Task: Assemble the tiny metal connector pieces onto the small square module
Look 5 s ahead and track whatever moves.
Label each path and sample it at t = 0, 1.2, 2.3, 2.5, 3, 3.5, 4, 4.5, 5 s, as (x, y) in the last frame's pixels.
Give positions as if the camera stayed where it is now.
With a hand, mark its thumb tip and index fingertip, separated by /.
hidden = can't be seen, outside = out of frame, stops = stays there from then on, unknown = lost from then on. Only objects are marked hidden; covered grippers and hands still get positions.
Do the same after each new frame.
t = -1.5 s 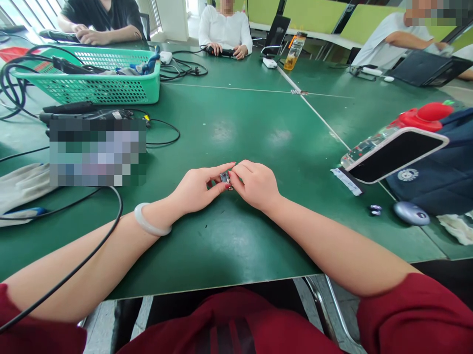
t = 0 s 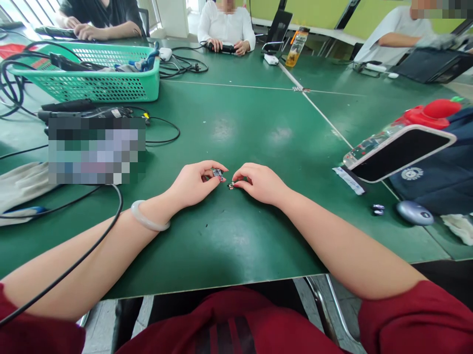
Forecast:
small square module: (218, 173) (218, 176) (222, 182) stops
left hand: (221, 177)/(226, 171) (221, 179)/(222, 171) (230, 191)/(225, 181) (226, 187)/(222, 177) (225, 188)/(221, 179) (226, 189)/(221, 180) stops

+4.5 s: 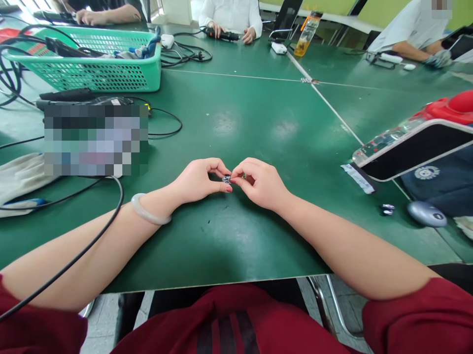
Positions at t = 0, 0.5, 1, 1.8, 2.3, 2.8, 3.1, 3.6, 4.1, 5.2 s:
small square module: (226, 179) (226, 178) (225, 179) (226, 177) (227, 180) (228, 179) (228, 178) (221, 163) (221, 165) (224, 167)
left hand: (234, 190)/(228, 179) (233, 188)/(226, 178) (234, 188)/(226, 179) (234, 186)/(228, 178) (233, 190)/(230, 178) (233, 189)/(229, 178) (233, 187)/(229, 177) (227, 162)/(225, 154) (227, 165)/(227, 160) (235, 173)/(228, 167)
right hand: (235, 178)/(233, 182) (234, 178)/(231, 180) (232, 178)/(231, 180) (236, 175)/(232, 180) (231, 181)/(236, 181) (230, 180)/(236, 181) (229, 179)/(236, 181) (231, 182)/(231, 181) (235, 173)/(232, 176) (235, 174)/(226, 171)

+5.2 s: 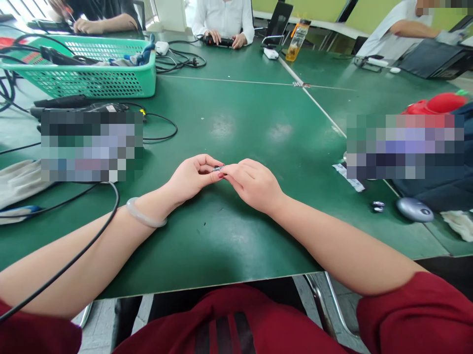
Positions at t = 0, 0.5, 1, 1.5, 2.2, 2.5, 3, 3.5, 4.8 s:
small square module: (218, 169) (217, 169) (218, 171) (217, 172) (220, 172) (221, 170) (220, 170) (220, 172) (223, 179)
left hand: (228, 174)/(222, 168) (228, 175)/(222, 170) (229, 175)/(219, 173) (229, 177)/(216, 172) (230, 177)/(220, 174) (229, 176)/(225, 169) (228, 177)/(224, 169) (227, 178)/(225, 169) (229, 187)/(224, 180)
right hand: (228, 176)/(220, 173) (229, 176)/(220, 173) (232, 175)/(212, 167) (231, 176)/(211, 166) (231, 175)/(218, 169) (228, 176)/(226, 174) (240, 177)/(241, 178) (241, 177)/(238, 181) (231, 176)/(230, 181)

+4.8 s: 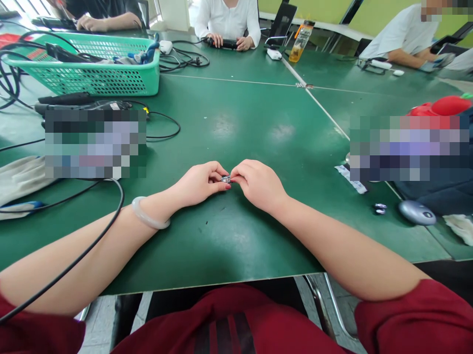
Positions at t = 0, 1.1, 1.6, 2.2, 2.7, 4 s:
small square module: (225, 179) (223, 173) (176, 148) hidden hidden (226, 179)
left hand: (232, 187)/(226, 181) (230, 173)/(232, 165) (181, 152)/(186, 144) (162, 149)/(160, 145) (173, 143)/(174, 136) (226, 177)/(232, 176)
right hand: (234, 177)/(233, 181) (224, 178)/(229, 176) (238, 164)/(237, 168) (246, 163)/(242, 160) (241, 166)/(238, 159) (240, 164)/(232, 163)

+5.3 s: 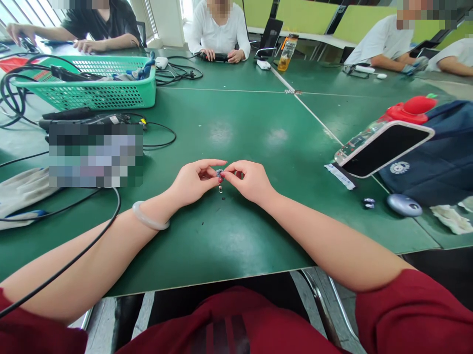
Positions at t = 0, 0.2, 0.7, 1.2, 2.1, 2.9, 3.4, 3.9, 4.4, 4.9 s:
left hand: (223, 180)/(225, 164) (220, 179)/(224, 168) (219, 178)/(220, 167) (223, 186)/(219, 176) (213, 180)/(213, 173) (216, 182)/(214, 174) (216, 183)/(215, 175) (224, 188)/(219, 181) (222, 187)/(217, 180) (221, 187)/(216, 179)
right hand: (223, 173)/(224, 178) (230, 169)/(230, 175) (239, 178)/(241, 182) (228, 175)/(226, 178) (222, 189)/(223, 190) (233, 183)/(229, 185) (231, 182)/(231, 187) (227, 179)/(225, 183) (226, 185)/(226, 186) (227, 181)/(228, 184)

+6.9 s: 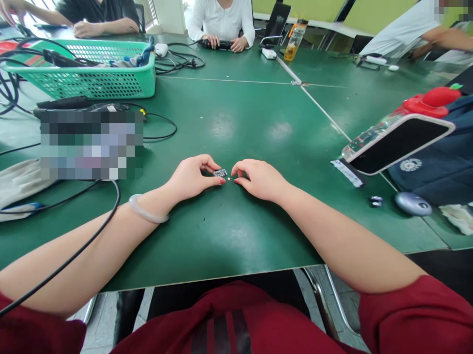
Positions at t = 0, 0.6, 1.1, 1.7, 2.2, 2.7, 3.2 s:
left hand: (226, 183)/(218, 174) (227, 186)/(220, 178) (228, 187)/(220, 178) (227, 172)/(229, 166) (168, 153)/(173, 149) (166, 150)/(152, 156) unknown
right hand: (236, 181)/(233, 179) (236, 169)/(234, 175) (231, 173)/(227, 176) (218, 176)/(225, 175) (240, 158)/(243, 166) (238, 170)/(237, 174) (233, 177)/(233, 178)

